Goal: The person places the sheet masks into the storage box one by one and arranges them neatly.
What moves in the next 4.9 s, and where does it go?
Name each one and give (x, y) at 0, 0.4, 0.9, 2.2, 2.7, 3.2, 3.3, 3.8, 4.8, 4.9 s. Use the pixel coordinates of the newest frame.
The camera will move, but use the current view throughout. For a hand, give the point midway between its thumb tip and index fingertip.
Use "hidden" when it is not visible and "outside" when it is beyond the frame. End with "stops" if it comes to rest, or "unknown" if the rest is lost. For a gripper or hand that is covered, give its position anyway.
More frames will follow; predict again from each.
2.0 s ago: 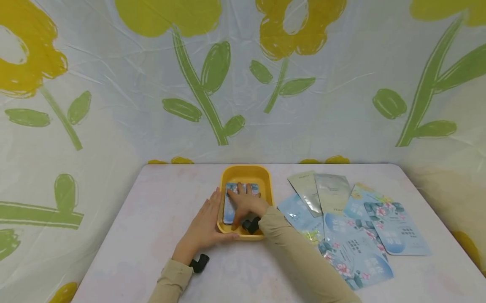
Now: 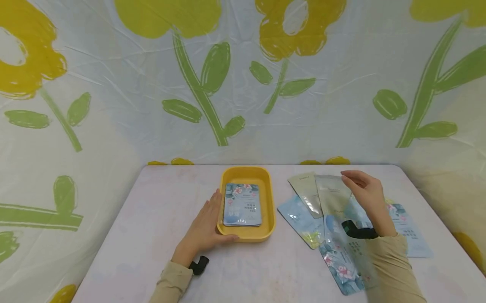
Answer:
blue sheet mask with teal and pink floral top: (399, 229) (399, 229) (396, 229) (396, 229) (397, 228) (397, 220) (396, 217) (378, 200) (319, 190) (313, 188)
right hand: (351, 176) (389, 188) (407, 209) (413, 218) (420, 206) (414, 201) (413, 199) (402, 184) (338, 175) (332, 173)

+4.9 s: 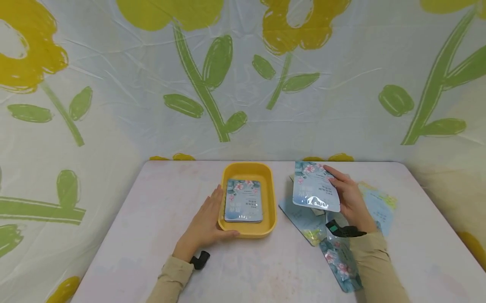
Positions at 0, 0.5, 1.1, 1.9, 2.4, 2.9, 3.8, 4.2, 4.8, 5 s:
blue sheet mask with teal and pink floral top: (315, 186) (287, 182) (263, 187) (243, 197) stops
right hand: (335, 171) (307, 165) (282, 169) (260, 181) (259, 183) (260, 181) (265, 175) (274, 175) (301, 168) (313, 168)

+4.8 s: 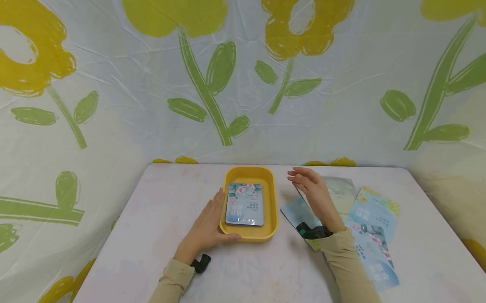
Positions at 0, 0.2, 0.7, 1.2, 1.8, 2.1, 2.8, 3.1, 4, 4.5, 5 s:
light blue sheet mask with yellow flowers: (374, 213) (374, 213) (374, 213) (374, 213) (374, 213) (374, 213) (369, 209) (370, 208) (373, 207) (382, 204) (390, 199)
right hand: (303, 172) (315, 171) (355, 175) (387, 182) (406, 204) (400, 204) (388, 203) (387, 204) (398, 202) (410, 200) (420, 192)

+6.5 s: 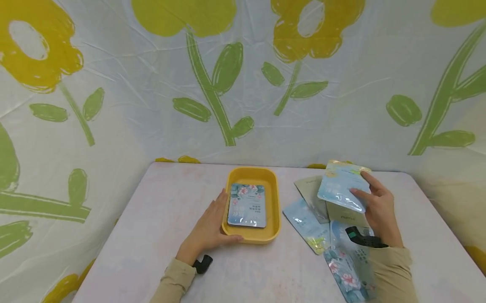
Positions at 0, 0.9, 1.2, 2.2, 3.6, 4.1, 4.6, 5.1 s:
light blue sheet mask with yellow flowers: (344, 186) (304, 179) (289, 181) (253, 199) (247, 203) stops
right hand: (366, 178) (325, 168) (310, 168) (269, 189) (262, 199) (253, 210) (251, 206) (247, 200)

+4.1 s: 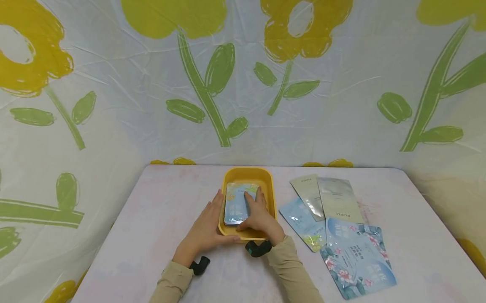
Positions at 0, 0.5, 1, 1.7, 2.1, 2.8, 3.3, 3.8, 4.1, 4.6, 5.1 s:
right hand: (249, 210) (247, 205) (242, 200) (244, 209) (252, 205) (298, 193) (340, 195) (358, 221) (363, 230) (362, 233) (365, 229)

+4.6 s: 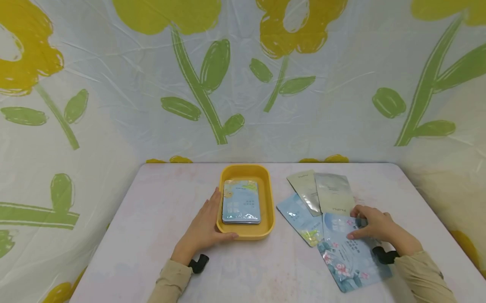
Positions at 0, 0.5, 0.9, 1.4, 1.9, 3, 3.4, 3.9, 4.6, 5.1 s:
blue sheet mask with arch and pink lotus flowers: (352, 230) (353, 229) (348, 214) (345, 195) (332, 183) (264, 179) (249, 183) (241, 195) (241, 200) (241, 200)
right hand: (358, 228) (362, 224) (363, 207) (359, 182) (350, 172) (282, 167) (267, 173) (260, 186) (258, 186) (263, 178)

